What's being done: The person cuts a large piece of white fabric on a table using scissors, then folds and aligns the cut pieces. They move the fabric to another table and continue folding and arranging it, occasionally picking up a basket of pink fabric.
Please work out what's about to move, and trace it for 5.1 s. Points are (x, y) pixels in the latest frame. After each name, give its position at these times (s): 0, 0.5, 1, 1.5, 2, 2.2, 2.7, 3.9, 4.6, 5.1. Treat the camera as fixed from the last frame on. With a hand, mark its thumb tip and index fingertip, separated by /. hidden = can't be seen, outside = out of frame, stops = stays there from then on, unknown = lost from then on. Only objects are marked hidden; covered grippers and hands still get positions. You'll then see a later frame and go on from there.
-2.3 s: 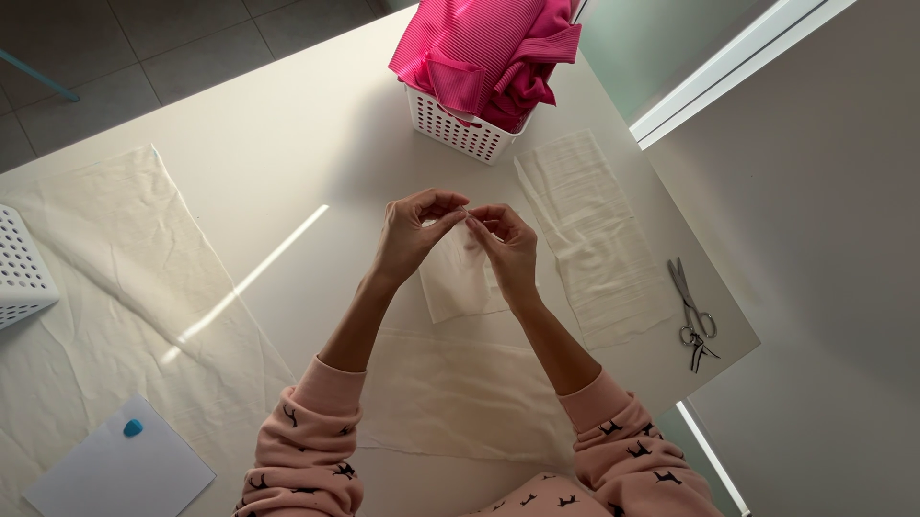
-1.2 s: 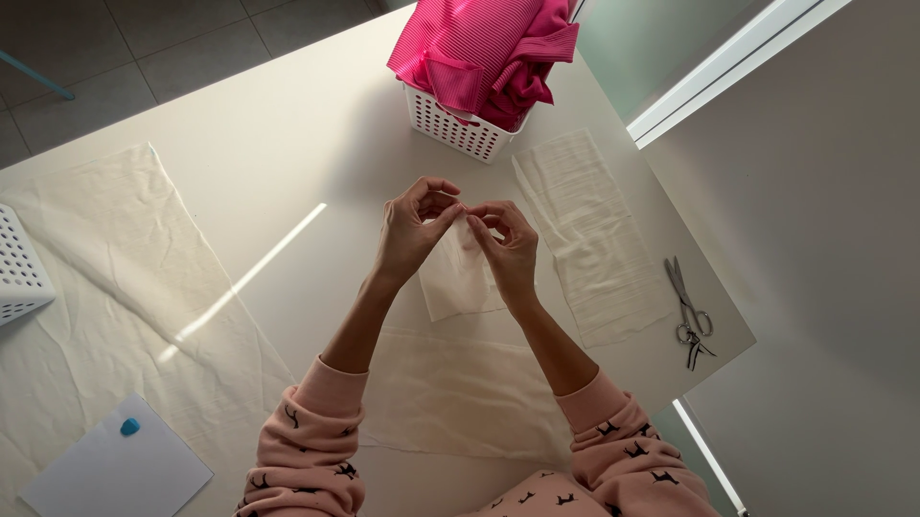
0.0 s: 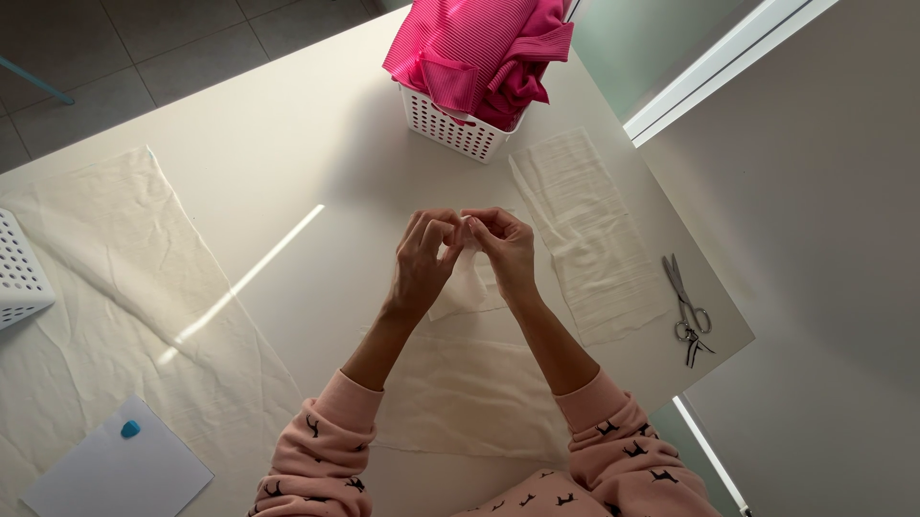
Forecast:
left hand: (463, 226)/(452, 243) (470, 227)/(473, 205) (450, 213)/(457, 200) (451, 213)/(458, 207) (443, 207)/(453, 207) (455, 211)/(450, 200) (458, 213)/(456, 210) (459, 241)/(461, 249) (456, 250)/(450, 258) (451, 244)/(448, 258)
right hand: (469, 221)/(466, 213) (465, 224)/(462, 214) (465, 221)/(470, 215) (465, 221)/(466, 216) (461, 220)/(460, 217) (461, 218)/(458, 216) (471, 216)/(462, 224) (463, 226)/(461, 228) stops

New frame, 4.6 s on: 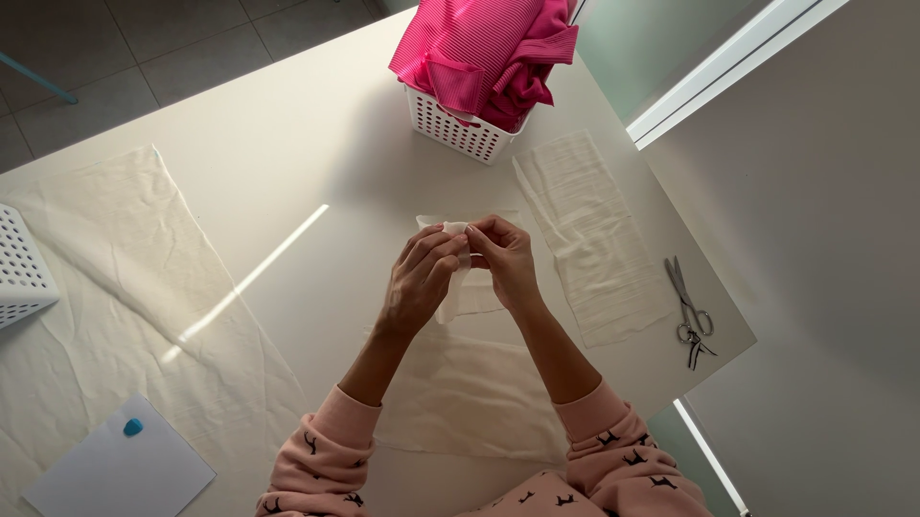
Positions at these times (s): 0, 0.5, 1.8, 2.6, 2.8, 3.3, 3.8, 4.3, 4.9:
small white fabric piece: (463, 276) (462, 277) (459, 276) (459, 273) (455, 270) (420, 278) (429, 262) (472, 405) (478, 400)
left hand: (462, 252)/(456, 261) (457, 247)/(454, 261) (463, 225)/(459, 232) (459, 228)/(457, 226) (424, 205)/(426, 207) (307, 239)/(297, 231) (339, 253)/(323, 274) (390, 381)/(378, 366) (359, 369)/(378, 362)
right hand: (470, 230)/(465, 229) (468, 235)/(460, 232) (478, 234)/(474, 229) (461, 248)/(466, 225) (466, 254)/(467, 241) (412, 276)/(408, 253) (520, 241)/(525, 242) (573, 393)/(589, 374) (579, 396)/(605, 371)

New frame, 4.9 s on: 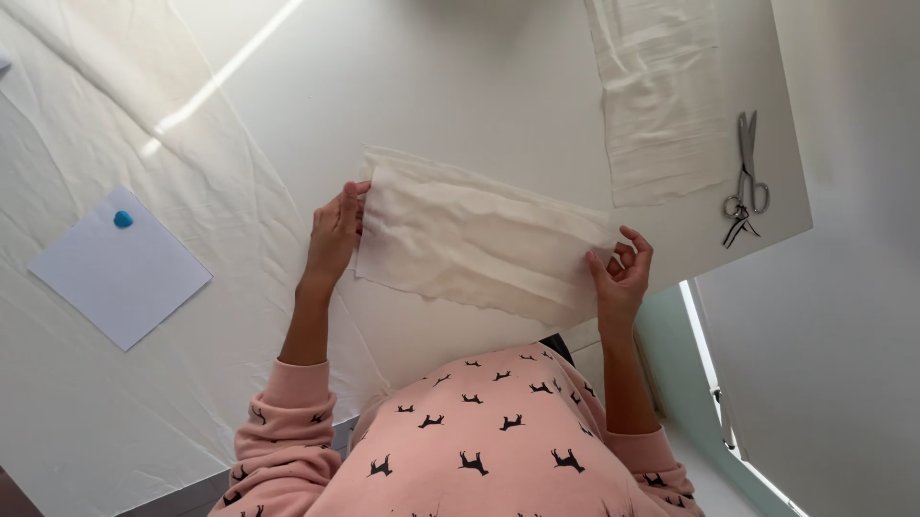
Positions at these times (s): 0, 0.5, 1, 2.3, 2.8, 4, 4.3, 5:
small white fabric piece: (661, 89) (661, 89) (661, 89) (661, 89) (670, 170) (470, 230) (469, 231) (478, 241)
left hand: (352, 184)/(377, 184) (364, 192)/(363, 163) (438, 206)/(433, 183) (609, 80)/(609, 29) (631, 111)/(630, 112) (378, 213)/(376, 160) (383, 220)/(368, 158) (422, 237)/(404, 213)
right hand: (592, 254)/(627, 232) (594, 247)/(620, 228) (591, 247)/(626, 225) (692, 228)/(735, 225) (735, 260)/(756, 253) (582, 240)/(614, 214) (564, 261)/(609, 216) (502, 275)/(519, 229)

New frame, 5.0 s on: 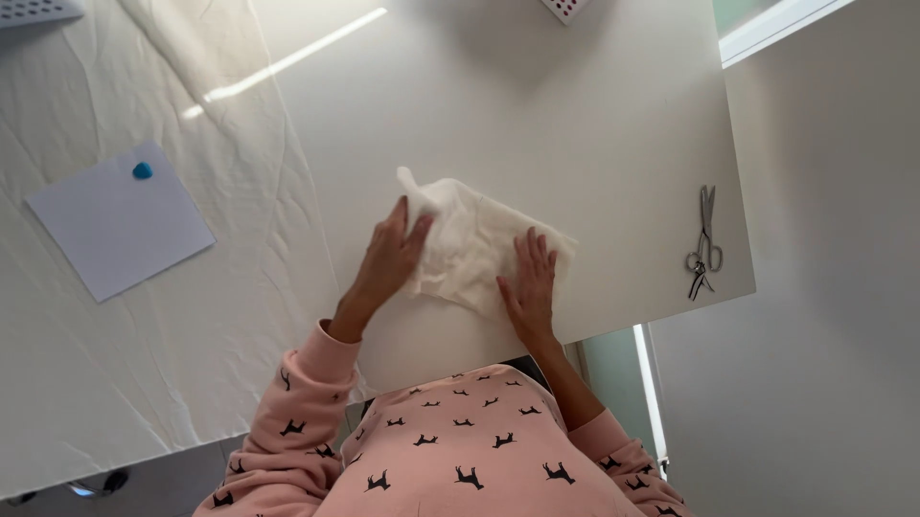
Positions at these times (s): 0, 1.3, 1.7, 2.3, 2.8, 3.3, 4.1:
small white fabric piece: (477, 244) outside outside outside outside outside outside
left hand: (438, 219)/(420, 201) outside outside outside outside outside outside
right hand: (496, 277)/(516, 237) outside outside outside outside outside outside

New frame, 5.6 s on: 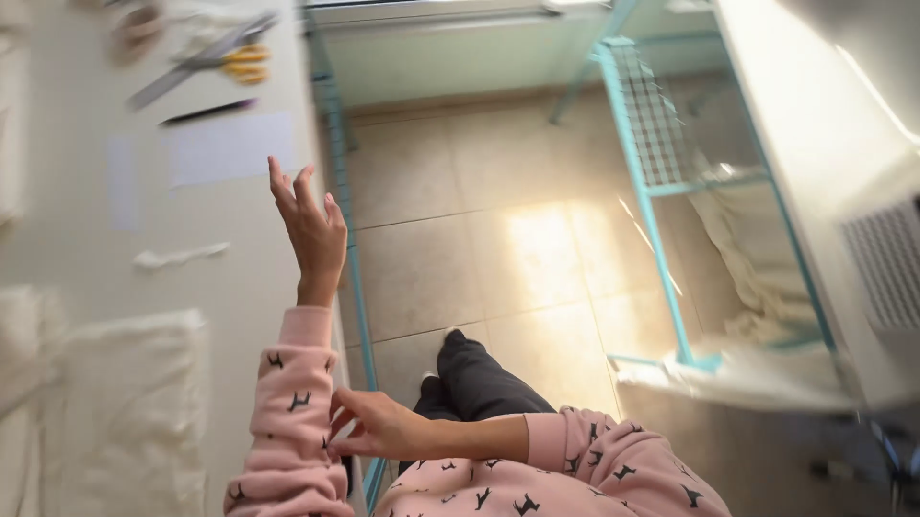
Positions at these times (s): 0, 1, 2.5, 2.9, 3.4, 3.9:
large white fabric sheet: (848, 215) (848, 215) (848, 215) (848, 215) outside outside
left hand: (326, 199)/(314, 168) outside outside outside outside outside
right hand: (334, 453)/(331, 421) outside outside outside outside outside

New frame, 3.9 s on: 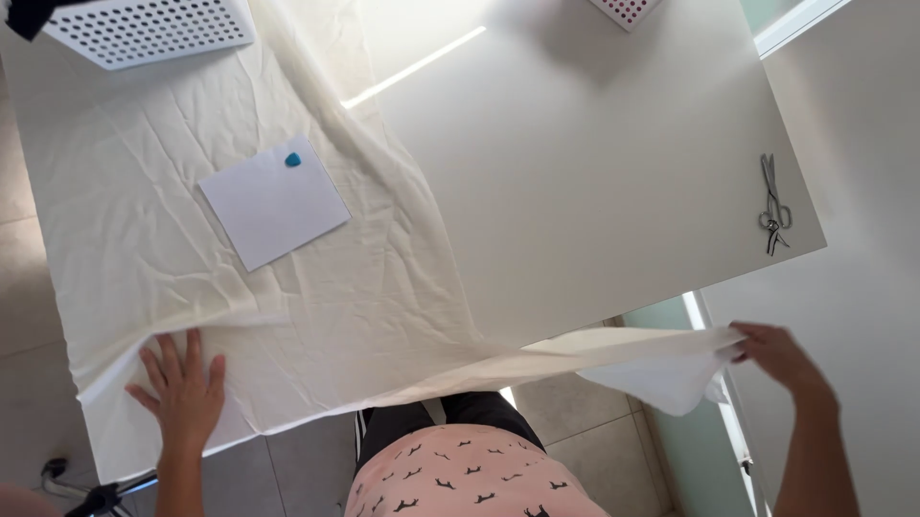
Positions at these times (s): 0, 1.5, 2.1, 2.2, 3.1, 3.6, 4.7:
large white fabric sheet: (273, 287) (339, 273) (350, 276) (374, 274) (386, 273) (397, 208) (423, 223)
white paper sheet: (275, 203) (281, 188) (242, 214) (282, 270) (305, 269) (256, 123) (275, 139)
blue tailor's chalk: (292, 159) (298, 153) (252, 150) (307, 201) (328, 232) (297, 145) (291, 147)
left hand: (221, 361)/(190, 334) (319, 158)/(285, 134) (266, 171)/(268, 149) (318, 219)/(323, 203) (312, 320)/(287, 292) (268, 177)/(239, 152) (253, 173)/(222, 153)
right hand: (740, 342)/(734, 327) (619, 156)/(618, 154) (627, 159)/(625, 155) (628, 157)/(625, 153) (624, 236)/(635, 211) (578, 70)/(582, 43) (688, 160)/(692, 130)

